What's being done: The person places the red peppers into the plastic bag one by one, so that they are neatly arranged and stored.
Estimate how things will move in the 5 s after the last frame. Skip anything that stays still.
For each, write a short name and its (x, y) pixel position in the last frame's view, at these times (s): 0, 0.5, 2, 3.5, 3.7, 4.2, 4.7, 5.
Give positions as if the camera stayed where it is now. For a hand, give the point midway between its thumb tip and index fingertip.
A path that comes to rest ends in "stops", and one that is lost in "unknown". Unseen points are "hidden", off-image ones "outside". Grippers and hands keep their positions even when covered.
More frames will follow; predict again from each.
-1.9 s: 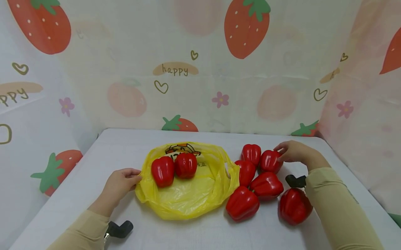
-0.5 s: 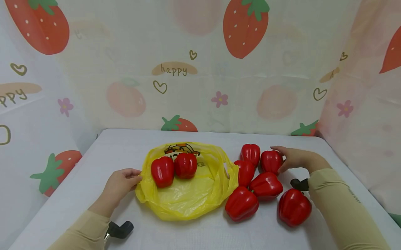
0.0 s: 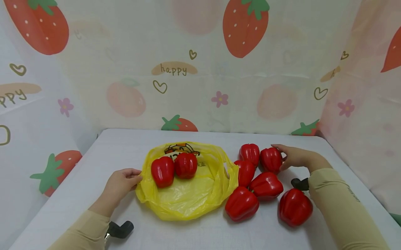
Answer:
red bell pepper: (271, 160) (270, 158) (270, 143) (227, 142) (220, 144) (208, 151) (204, 159) (203, 160)
right hand: (266, 155) (265, 155) (264, 142) (226, 141) (219, 142) (208, 149) (203, 156) (203, 157)

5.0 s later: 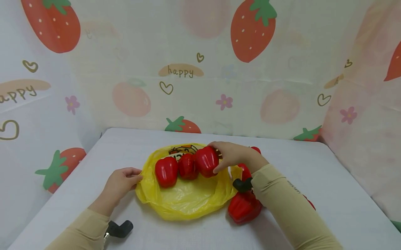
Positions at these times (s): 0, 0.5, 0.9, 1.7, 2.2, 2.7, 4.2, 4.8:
right hand: (207, 158) (208, 160) (206, 163) (205, 161) (205, 159) (208, 158) (245, 147) (251, 148)

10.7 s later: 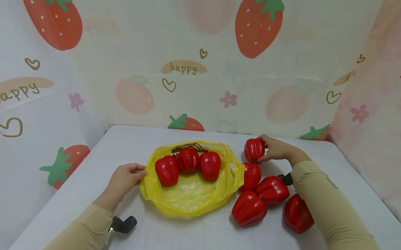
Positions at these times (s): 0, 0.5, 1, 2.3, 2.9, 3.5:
red bell pepper: (254, 150) (255, 143) (248, 141) (191, 163) (180, 180) (179, 194)
right hand: (250, 149) (251, 143) (245, 141) (192, 161) (182, 176) (182, 188)

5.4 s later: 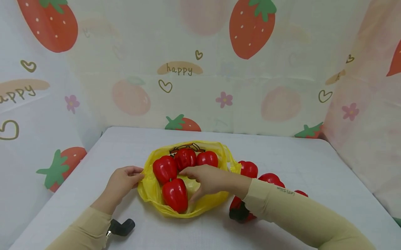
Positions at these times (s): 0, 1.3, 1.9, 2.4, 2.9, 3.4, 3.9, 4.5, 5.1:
red bell pepper: (301, 194) (301, 194) (301, 194) (298, 210) (295, 207) (293, 198) (292, 190) (288, 176) (286, 171)
right hand: (183, 184) (253, 162) (278, 181) (289, 197) (286, 194) (285, 187) (284, 180) (282, 169) (278, 162)

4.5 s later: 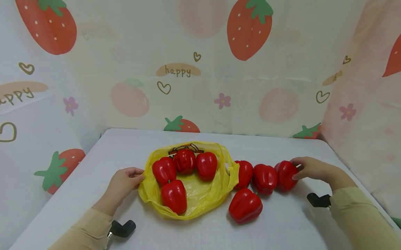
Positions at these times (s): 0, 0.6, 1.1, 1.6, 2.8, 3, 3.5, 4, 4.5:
red bell pepper: (286, 176) (283, 171) (283, 171) (283, 171) (283, 169) (285, 166) (285, 157) (273, 150) (251, 147)
right hand: (280, 169) (276, 162) (278, 162) (275, 165) (278, 166) (280, 163) (280, 155) (268, 150) (248, 148)

